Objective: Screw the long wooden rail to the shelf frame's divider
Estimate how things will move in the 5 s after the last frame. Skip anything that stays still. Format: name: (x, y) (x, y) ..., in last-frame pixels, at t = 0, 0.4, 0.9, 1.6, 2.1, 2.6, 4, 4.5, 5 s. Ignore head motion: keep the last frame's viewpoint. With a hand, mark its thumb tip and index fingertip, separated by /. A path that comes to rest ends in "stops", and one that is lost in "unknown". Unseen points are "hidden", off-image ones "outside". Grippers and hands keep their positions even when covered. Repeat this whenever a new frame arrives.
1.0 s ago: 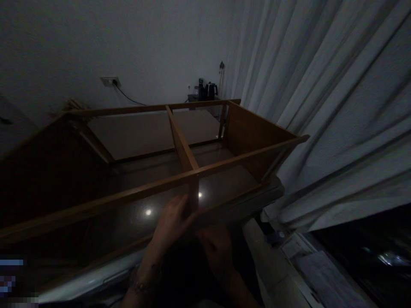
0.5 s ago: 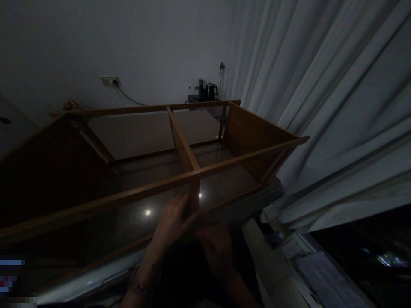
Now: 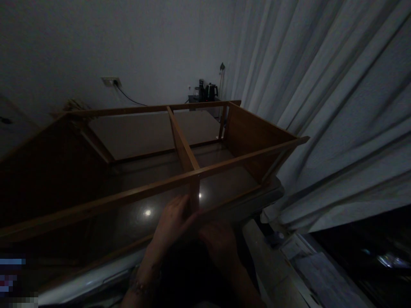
right hand: (201, 234)/(198, 235) (203, 234)/(197, 235) (201, 233)/(196, 238) (201, 237)/(198, 244) (202, 235)/(198, 242) (203, 234)/(199, 240) (203, 234)/(198, 240) (206, 232)/(198, 240) (212, 230)/(203, 223)

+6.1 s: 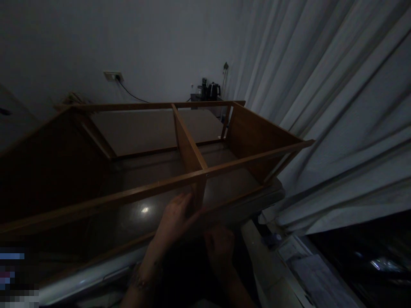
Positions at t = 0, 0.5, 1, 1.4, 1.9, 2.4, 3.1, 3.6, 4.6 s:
right hand: (209, 232)/(206, 236) (207, 235)/(199, 228) (202, 235)/(196, 233) (202, 239)/(197, 227) (208, 232)/(199, 228) (209, 235)/(207, 234) (205, 232)/(203, 236) (203, 240)/(200, 229) (211, 231)/(208, 222)

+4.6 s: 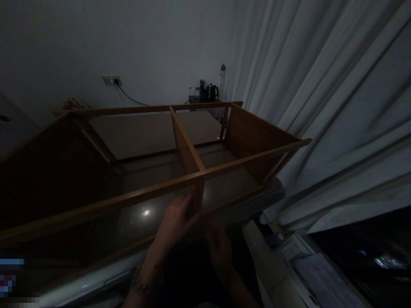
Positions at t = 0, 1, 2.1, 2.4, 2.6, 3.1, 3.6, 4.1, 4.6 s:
right hand: (211, 232)/(208, 223) (207, 239)/(201, 233) (202, 237)/(200, 233) (202, 240)/(202, 234) (199, 241)/(199, 236) (197, 238)/(198, 235) (201, 240)/(198, 235) stops

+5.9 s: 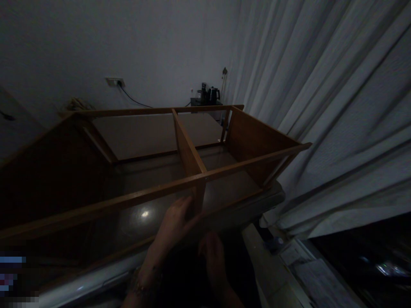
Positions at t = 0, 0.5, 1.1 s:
right hand: (210, 235)/(202, 248) (206, 238)/(204, 234) (206, 236)/(203, 234)

